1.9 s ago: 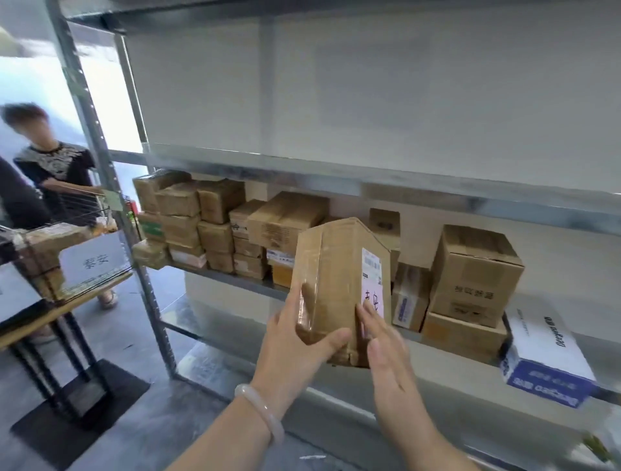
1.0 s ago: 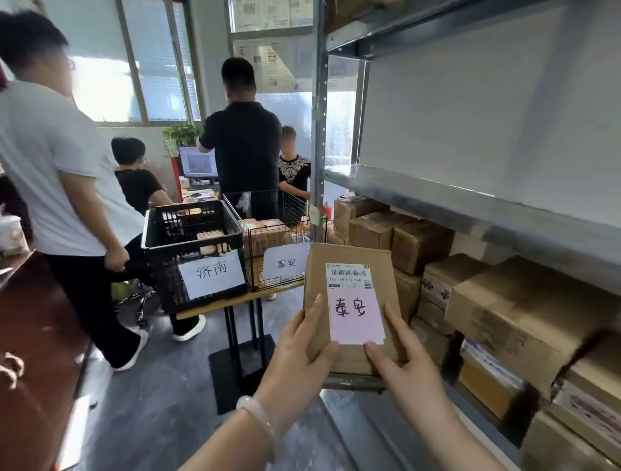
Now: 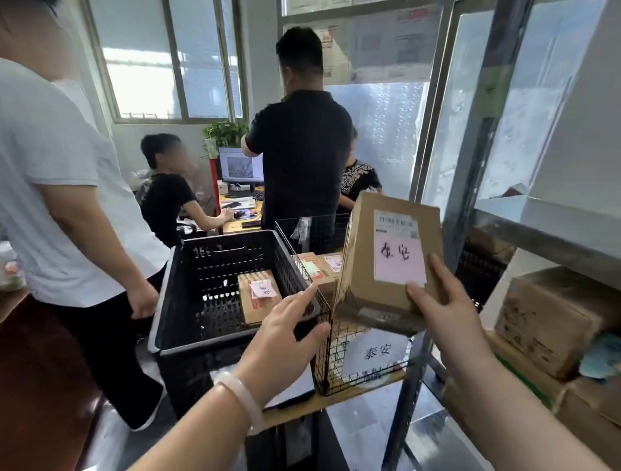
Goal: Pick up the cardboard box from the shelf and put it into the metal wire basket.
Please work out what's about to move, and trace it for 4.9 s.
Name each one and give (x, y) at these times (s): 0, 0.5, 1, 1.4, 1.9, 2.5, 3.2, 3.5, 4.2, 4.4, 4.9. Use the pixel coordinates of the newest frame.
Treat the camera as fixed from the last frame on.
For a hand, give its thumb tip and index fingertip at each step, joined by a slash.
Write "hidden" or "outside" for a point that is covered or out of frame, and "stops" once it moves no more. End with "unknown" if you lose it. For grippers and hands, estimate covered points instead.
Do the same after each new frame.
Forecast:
brown cardboard parcel with pink note: (388, 262) (346, 264) (331, 293) (329, 308) (338, 310) stops
left hand: (327, 320)/(316, 276) (320, 255)/(308, 232) (309, 251)/(299, 235) (307, 258)/(297, 243) (328, 265)/(321, 239) (528, 444)/(556, 380) unknown
right hand: (409, 283)/(431, 251) (351, 268)/(355, 252) (337, 295)/(335, 278) (339, 325)/(329, 295) (327, 272)/(334, 245) outside/(617, 438) unknown

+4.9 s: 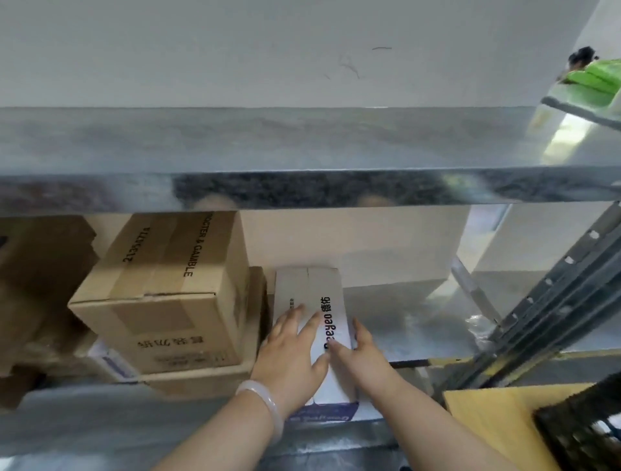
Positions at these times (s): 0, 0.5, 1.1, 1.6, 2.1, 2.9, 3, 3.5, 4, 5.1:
white and blue Deeyeo box: (312, 338) (329, 345) outside hidden hidden hidden hidden hidden hidden outside
left hand: (327, 343)/(318, 301) (340, 356)/(318, 316) outside unknown
right hand: (330, 343)/(341, 323) (363, 358)/(353, 346) outside unknown

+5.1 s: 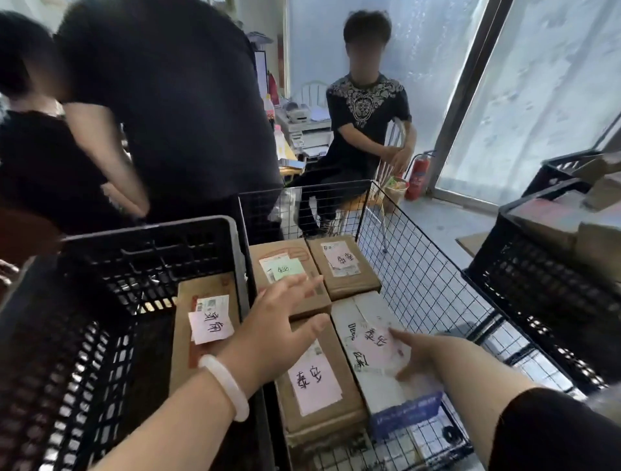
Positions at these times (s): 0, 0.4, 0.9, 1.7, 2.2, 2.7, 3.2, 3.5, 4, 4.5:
left hand: (325, 311)/(324, 268) (336, 313)/(338, 267) (395, 400)/(406, 326) unknown
right hand: (395, 381)/(388, 326) (385, 367)/(385, 314) (400, 424)/(447, 339) unknown

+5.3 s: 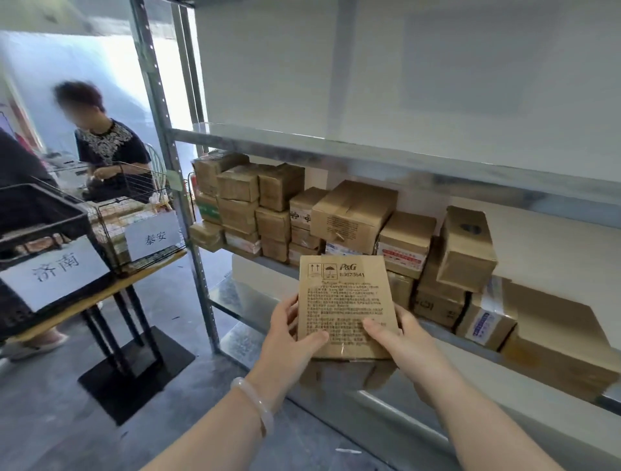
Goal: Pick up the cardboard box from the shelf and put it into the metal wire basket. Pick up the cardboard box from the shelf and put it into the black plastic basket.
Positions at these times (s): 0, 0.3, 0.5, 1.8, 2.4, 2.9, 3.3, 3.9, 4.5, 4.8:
brown P&G cardboard box: (346, 309) (254, 317) (214, 323) (111, 160) (89, 159) (79, 180) (75, 196) (82, 192) stops
left hand: (330, 331)/(304, 295) (237, 323)/(217, 289) (185, 326)/(155, 289) (93, 163)/(65, 142) (67, 145)/(48, 135) (67, 163)/(47, 159) (64, 180)/(52, 175) (87, 170)/(81, 156) (182, 185)/(189, 163) (255, 218)/(267, 190)
right hand: (359, 317)/(376, 297) (254, 310)/(279, 280) (205, 297)/(231, 270) (109, 159)/(117, 135) (81, 144)/(86, 133) (82, 163)/(81, 155) (75, 176)/(75, 169) (88, 170)/(95, 152) (170, 188)/(195, 167) (242, 223)/(276, 196)

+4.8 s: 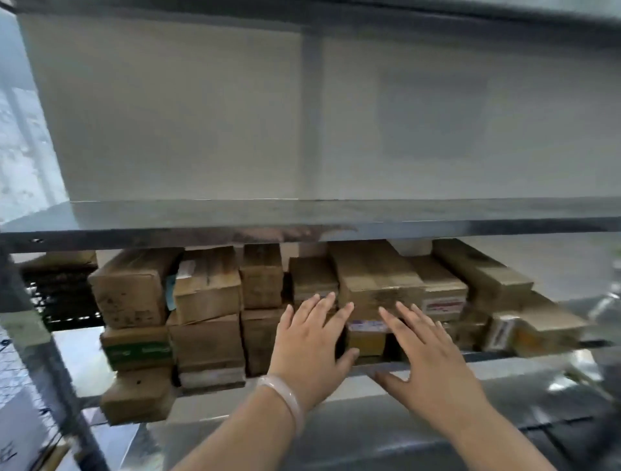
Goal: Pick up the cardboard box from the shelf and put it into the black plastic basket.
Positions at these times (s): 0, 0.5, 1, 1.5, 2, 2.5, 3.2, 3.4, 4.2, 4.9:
plain flat cardboard box with pink note: (546, 325) (546, 325) (546, 325) (546, 325) (538, 309) (591, 295) outside outside (331, 430) outside
left hand: (359, 344)/(351, 294) (599, 369)/(582, 320) (601, 341)/(587, 312) (576, 317)/(553, 295) (563, 316)/(537, 297) (610, 308)/(570, 286) outside/(607, 295) outside/(582, 341) outside unknown
right hand: (369, 365)/(383, 300) (605, 385)/outside outside (584, 319)/(585, 303) (568, 315)/(561, 317) outside outside outside (389, 422)/(381, 369) outside

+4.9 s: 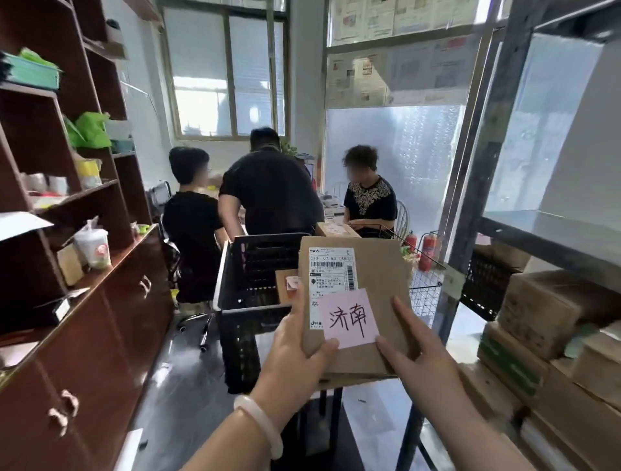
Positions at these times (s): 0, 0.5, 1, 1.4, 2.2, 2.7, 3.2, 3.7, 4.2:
plain flat cardboard box with pink note: (355, 307) (279, 247) (260, 264) (260, 277) (260, 285) (256, 292) (255, 294) (255, 294) hidden
left hand: (335, 335)/(302, 282) (268, 261)/(248, 229) (255, 266)/(240, 245) (263, 276)/(251, 255) (254, 284)/(239, 270) (270, 296)/(258, 281) (272, 291)/(263, 276) (333, 260)/(337, 239) (468, 371)/(500, 328)
right hand: (376, 339)/(395, 296) (288, 259)/(302, 232) (285, 242)/(286, 230) (285, 245)/(284, 238) (285, 260)/(284, 255) (283, 264)/(281, 254) (284, 270)/(283, 251) (329, 266)/(346, 239) (459, 394)/(537, 367)

